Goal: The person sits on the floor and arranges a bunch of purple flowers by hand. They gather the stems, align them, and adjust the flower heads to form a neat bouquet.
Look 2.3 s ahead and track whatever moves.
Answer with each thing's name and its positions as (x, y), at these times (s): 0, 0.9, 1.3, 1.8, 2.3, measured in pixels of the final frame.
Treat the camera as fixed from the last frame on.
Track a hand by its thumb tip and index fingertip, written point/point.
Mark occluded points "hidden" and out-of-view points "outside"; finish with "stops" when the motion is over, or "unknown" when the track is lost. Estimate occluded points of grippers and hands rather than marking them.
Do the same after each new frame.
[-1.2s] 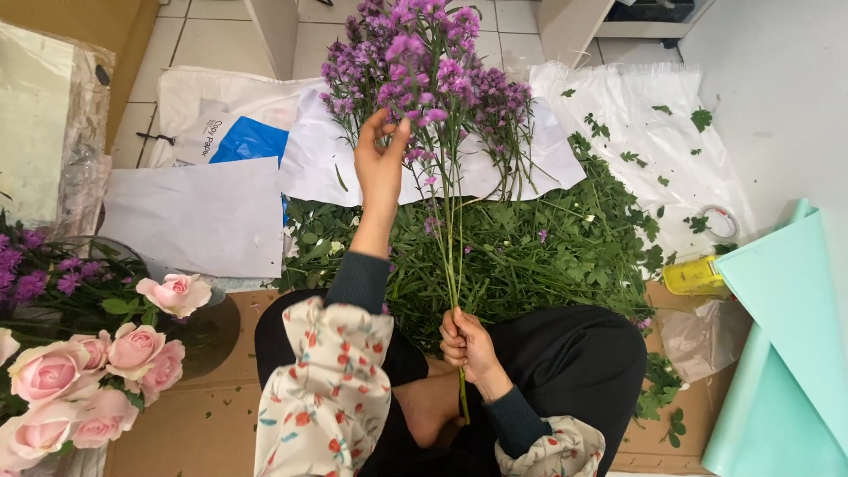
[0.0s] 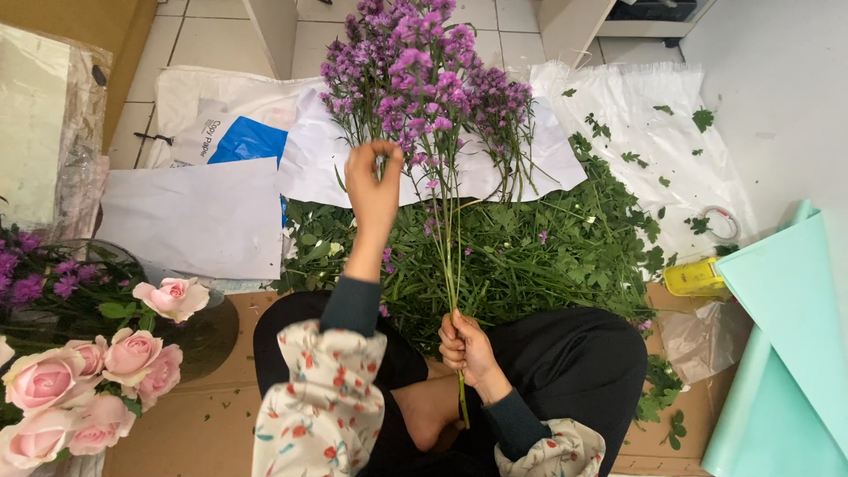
left hand: (395, 148)/(396, 152) (402, 129)/(399, 130) (403, 185)/(405, 183) (441, 171)/(440, 153) (436, 188)/(432, 166)

